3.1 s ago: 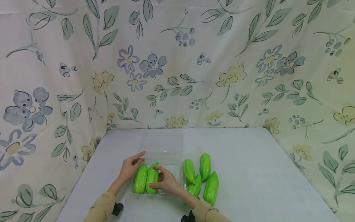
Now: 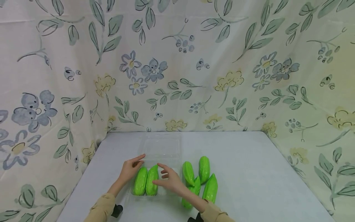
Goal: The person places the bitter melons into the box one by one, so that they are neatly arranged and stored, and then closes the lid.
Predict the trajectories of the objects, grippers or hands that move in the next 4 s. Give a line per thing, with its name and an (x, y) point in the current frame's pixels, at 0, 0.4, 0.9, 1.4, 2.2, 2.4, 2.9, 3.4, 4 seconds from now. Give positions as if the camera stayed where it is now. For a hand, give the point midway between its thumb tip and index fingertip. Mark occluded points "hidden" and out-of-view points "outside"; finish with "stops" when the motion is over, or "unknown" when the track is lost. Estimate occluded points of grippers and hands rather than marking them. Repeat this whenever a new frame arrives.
right hand: (154, 174) (156, 173) (163, 171) (170, 169) (185, 166) (189, 165) (201, 166) (210, 168) (210, 180)

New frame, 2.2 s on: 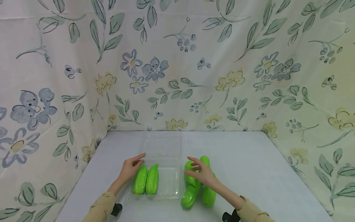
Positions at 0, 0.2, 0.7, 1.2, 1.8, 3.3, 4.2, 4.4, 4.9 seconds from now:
right hand: (186, 165) (190, 165) (201, 165) (211, 168) (210, 180) (209, 184) stops

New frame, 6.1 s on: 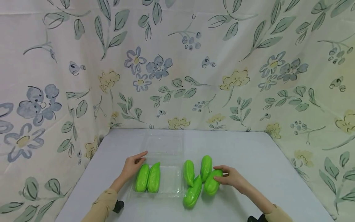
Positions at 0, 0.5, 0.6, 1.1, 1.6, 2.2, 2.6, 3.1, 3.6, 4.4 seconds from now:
green bitter melon: (213, 183) (214, 176) (214, 176) (209, 175) (205, 174) (195, 172) (192, 172) (184, 171) (175, 173) (169, 176)
right hand: (214, 175) (216, 169) (215, 169) (212, 167) (208, 165) (197, 164) (193, 164) (185, 163) (177, 164) (169, 168)

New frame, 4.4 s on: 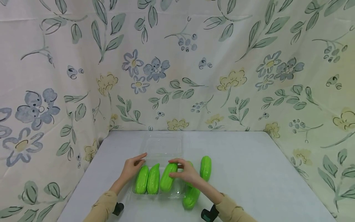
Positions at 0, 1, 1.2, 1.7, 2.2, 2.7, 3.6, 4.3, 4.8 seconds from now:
right hand: (168, 169) (164, 174) stops

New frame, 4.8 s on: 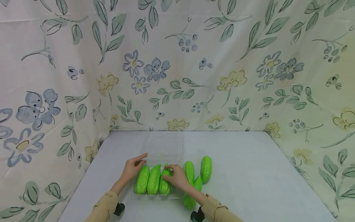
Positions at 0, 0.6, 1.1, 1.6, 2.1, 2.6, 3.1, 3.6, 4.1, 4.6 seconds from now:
right hand: (162, 174) (162, 172) (161, 174) (162, 176) (167, 174) (174, 173) (180, 171) (189, 166) (198, 160) (203, 158)

